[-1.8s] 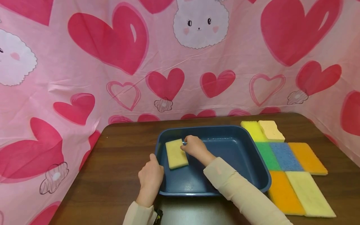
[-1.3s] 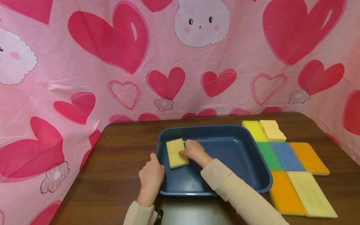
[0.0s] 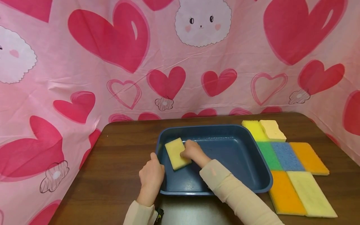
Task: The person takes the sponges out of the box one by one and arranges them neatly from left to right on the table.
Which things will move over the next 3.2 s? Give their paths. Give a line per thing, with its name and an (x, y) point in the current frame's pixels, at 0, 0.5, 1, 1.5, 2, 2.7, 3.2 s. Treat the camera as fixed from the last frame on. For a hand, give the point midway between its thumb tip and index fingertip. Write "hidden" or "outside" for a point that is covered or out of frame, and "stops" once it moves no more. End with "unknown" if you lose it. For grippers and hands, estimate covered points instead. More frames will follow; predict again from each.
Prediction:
yellow rectangular sponge: (178, 153) (180, 152) (183, 150) (186, 143) (194, 134) (215, 127) (233, 128)
right hand: (184, 155) (185, 151) (190, 149) (192, 142) (200, 132) (223, 123) (242, 123)

